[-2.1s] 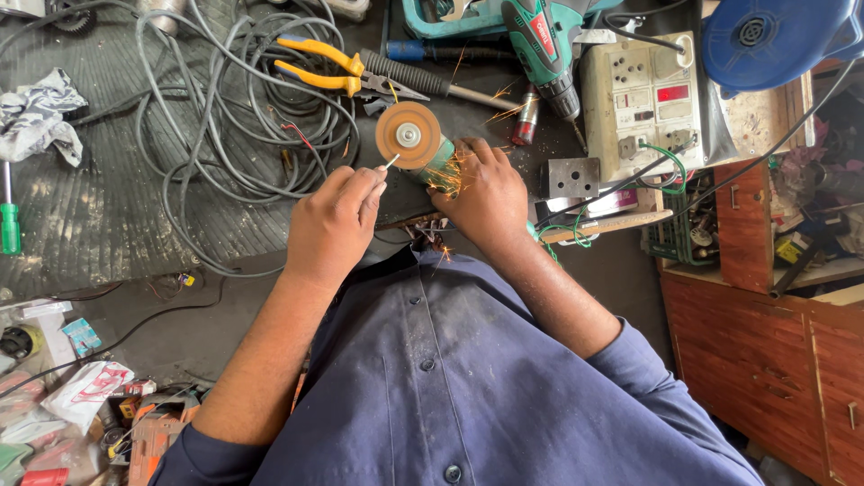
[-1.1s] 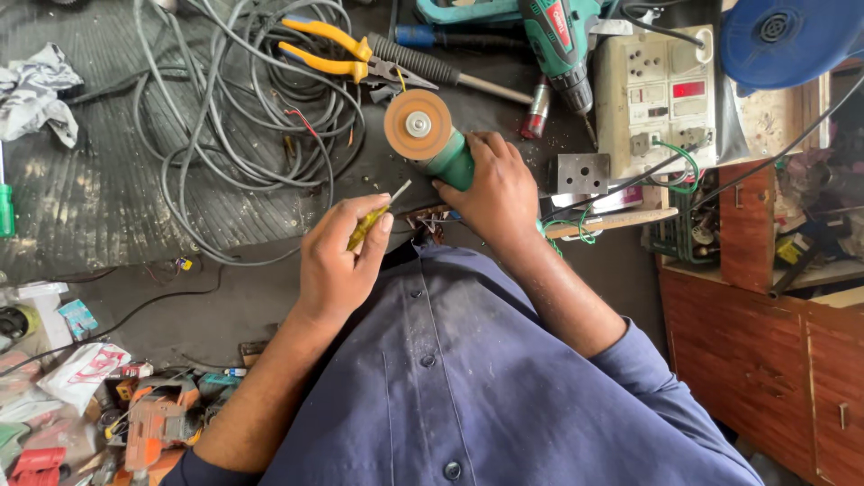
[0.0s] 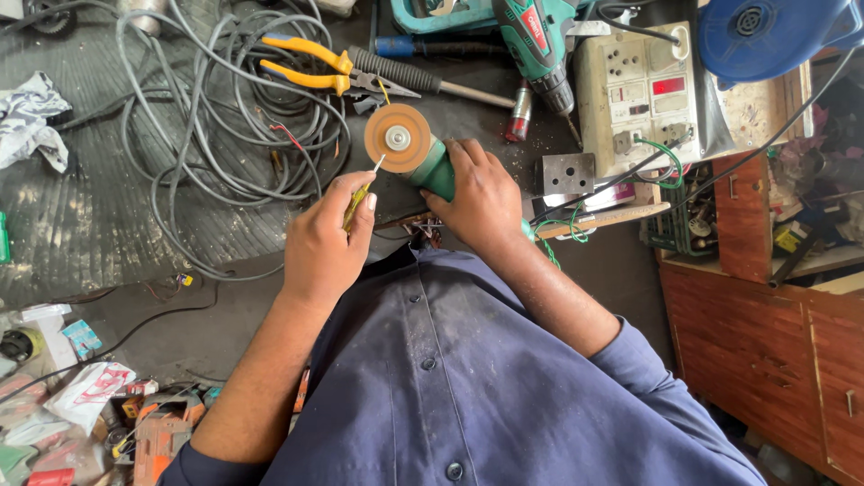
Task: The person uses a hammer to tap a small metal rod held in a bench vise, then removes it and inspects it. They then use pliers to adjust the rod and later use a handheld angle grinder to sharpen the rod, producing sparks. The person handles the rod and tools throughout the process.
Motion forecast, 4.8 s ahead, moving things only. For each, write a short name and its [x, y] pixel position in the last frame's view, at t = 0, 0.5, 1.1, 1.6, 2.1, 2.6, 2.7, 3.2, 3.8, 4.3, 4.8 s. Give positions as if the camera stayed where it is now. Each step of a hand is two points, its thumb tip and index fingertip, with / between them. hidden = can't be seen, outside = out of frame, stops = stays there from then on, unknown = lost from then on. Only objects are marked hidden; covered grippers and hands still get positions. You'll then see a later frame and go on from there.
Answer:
small yellow-handled screwdriver: [362, 192] [373, 179] [377, 176] [379, 176] [373, 177] [372, 179] [369, 179] [381, 178] [386, 179] [387, 179] [350, 174]
left hand: [370, 198]/[368, 177] [375, 194]/[373, 182] [379, 192]/[376, 181] [382, 190]/[379, 181] [376, 192]/[373, 183] [374, 195]/[373, 180] [372, 196]/[371, 182] [380, 196]/[381, 183] [386, 198]/[387, 183] [386, 200]/[388, 185] [359, 193]/[355, 174]
right hand: [428, 196]/[448, 139] [429, 200]/[451, 141] [430, 196]/[450, 141] [425, 194]/[447, 159] [433, 203]/[453, 141] [442, 199]/[452, 143] [461, 184]/[451, 136] [426, 195]/[450, 141] [427, 195]/[456, 159] [426, 195]/[453, 152] [428, 194]/[453, 141]

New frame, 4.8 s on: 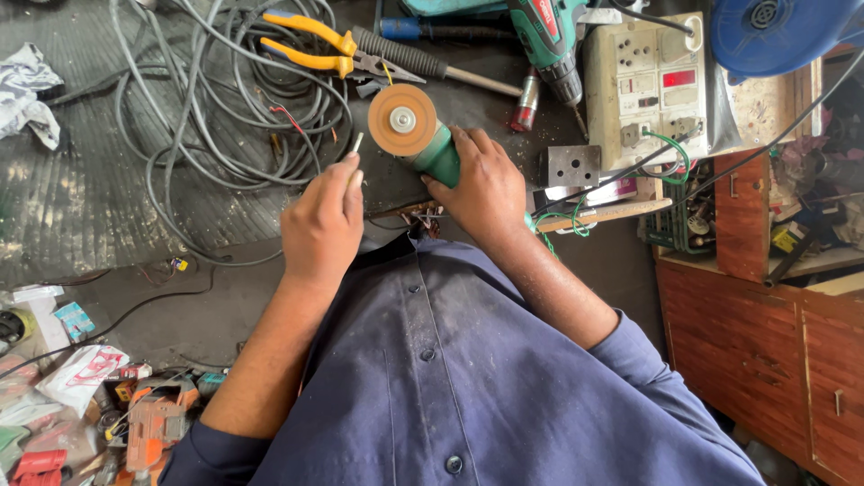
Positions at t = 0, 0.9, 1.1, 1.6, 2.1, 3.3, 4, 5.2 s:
small yellow-handled screwdriver: [351, 158] [376, 163] [375, 163] [377, 163] [376, 163] [350, 186] [375, 241] [380, 159]
left hand: [360, 178]/[356, 159] [379, 182]/[374, 165] [378, 182]/[374, 167] [378, 183]/[377, 171] [376, 184]/[375, 170] [350, 195]/[354, 182] [372, 243]/[389, 234] [381, 178]/[376, 163]

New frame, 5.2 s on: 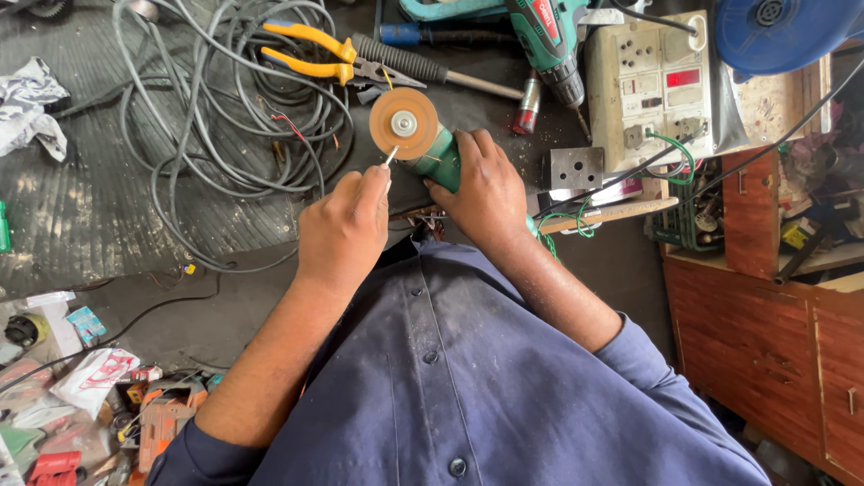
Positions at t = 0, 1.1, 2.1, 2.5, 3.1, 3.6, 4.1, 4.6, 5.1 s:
small yellow-handled screwdriver: [383, 167] [380, 169] [378, 168] [361, 175] [382, 164] stops
left hand: [384, 186]/[380, 171] [381, 192]/[378, 174] [380, 191]/[375, 175] [367, 188]/[358, 163] [383, 187]/[379, 167] [389, 187]/[388, 165] [390, 186]/[388, 166] [388, 187]/[386, 169] [386, 185]/[381, 174]
right hand: [430, 187]/[457, 137] [432, 187]/[457, 129] [429, 187]/[457, 131] [431, 187]/[455, 130] [431, 189]/[457, 132] [428, 186]/[457, 160] [430, 184]/[453, 144] [432, 185]/[459, 154] [426, 185]/[439, 145]

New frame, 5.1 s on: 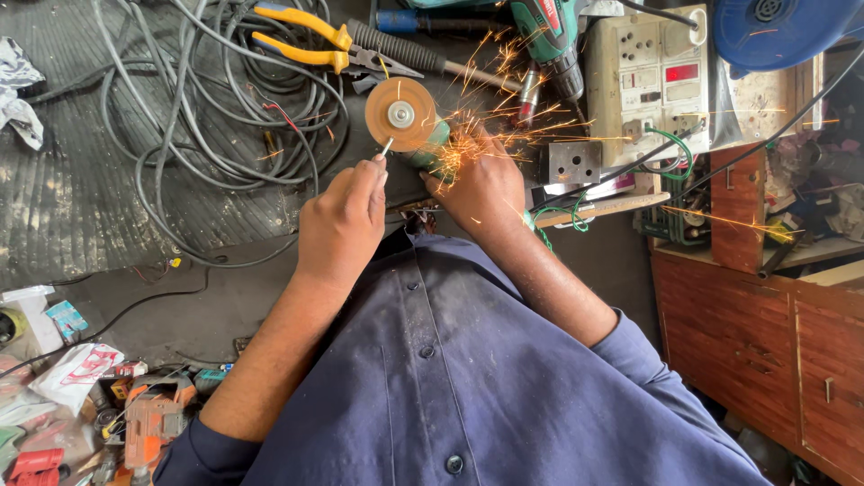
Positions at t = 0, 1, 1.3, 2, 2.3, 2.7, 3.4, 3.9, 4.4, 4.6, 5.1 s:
small yellow-handled screwdriver: [379, 158] [378, 160] [375, 166] [374, 169] [370, 180] [364, 182] [357, 191] [380, 240] [390, 256] [389, 255] [381, 250]
left hand: [382, 178]/[377, 167] [378, 180]/[376, 162] [382, 180]/[376, 165] [378, 173]/[377, 175] [382, 179]/[372, 175] [380, 185]/[363, 176] [371, 190]/[359, 183] [375, 244]/[393, 237] [399, 253]/[399, 251] [397, 255]/[398, 252] [383, 247]/[383, 243]
right hand: [423, 178]/[436, 138] [428, 180]/[459, 121] [427, 179]/[457, 120] [425, 180]/[453, 121] [426, 181]/[454, 122] [426, 180]/[454, 123] stops

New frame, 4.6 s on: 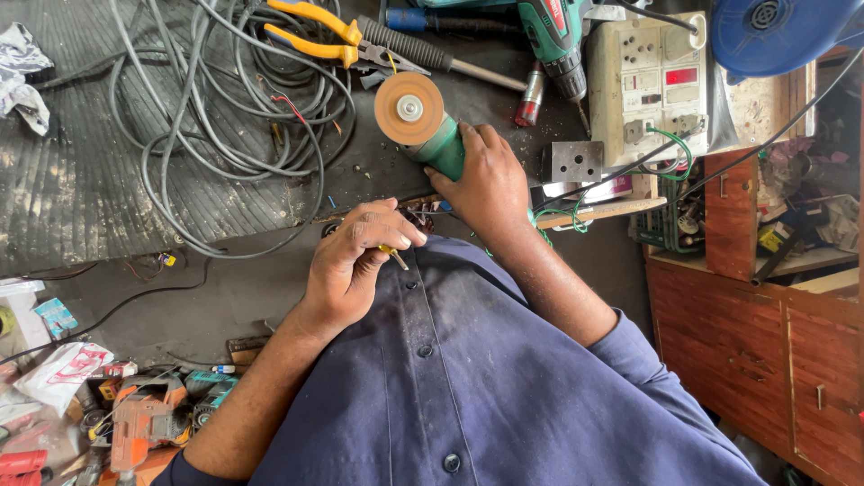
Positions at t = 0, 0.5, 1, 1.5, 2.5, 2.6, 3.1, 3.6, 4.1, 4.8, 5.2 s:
small yellow-handled screwdriver: [389, 250] [381, 245] [310, 94] outside outside outside outside outside hidden hidden hidden
green angle grinder: [444, 149] [443, 149] [454, 140] [455, 136] [458, 163] stops
green power cord with plug: [570, 213] [570, 213] [570, 213] [570, 213] [570, 213] [570, 213] [557, 228] [511, 277] [368, 310] [319, 300] [342, 333]
left hand: [399, 246]/[400, 242] [385, 237]/[386, 232] [301, 103]/[279, 98] [242, 34]/outside [288, 166]/[299, 158] [306, 170]/[318, 165] [384, 190]/[395, 184] [377, 247]/[390, 235] [353, 337]/[375, 302] [143, 366]/[185, 362] [336, 331]/[336, 321]
right hand: [431, 173]/[466, 125] [428, 172]/[463, 124] [426, 156]/[470, 118] [419, 150]/[468, 118] [574, 131]/[635, 119] [605, 131]/[656, 117] [660, 116]/[673, 132] [527, 311]/[539, 320] [367, 334]/[379, 321] [385, 311]/[395, 304] [353, 342]/[357, 328]

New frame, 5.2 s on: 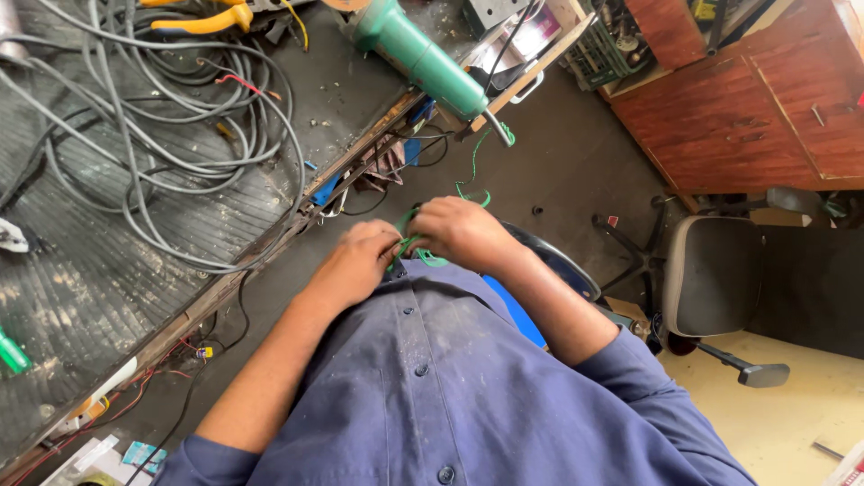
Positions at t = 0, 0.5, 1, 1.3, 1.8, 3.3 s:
green power cord with plug: [409, 243] [367, 185] [367, 172] [380, 173] [341, 150] [262, 139]
left hand: [404, 244]/[398, 240] [373, 192]/[376, 203] [332, 178]/[353, 190] [412, 209]/[416, 223] [389, 178]/[384, 171] [309, 189]/[315, 166]
right hand: [422, 247]/[419, 233] [424, 259]/[434, 247] [436, 207]/[439, 208] [419, 268]/[429, 255] [416, 248]/[422, 249] [401, 273]/[414, 260]

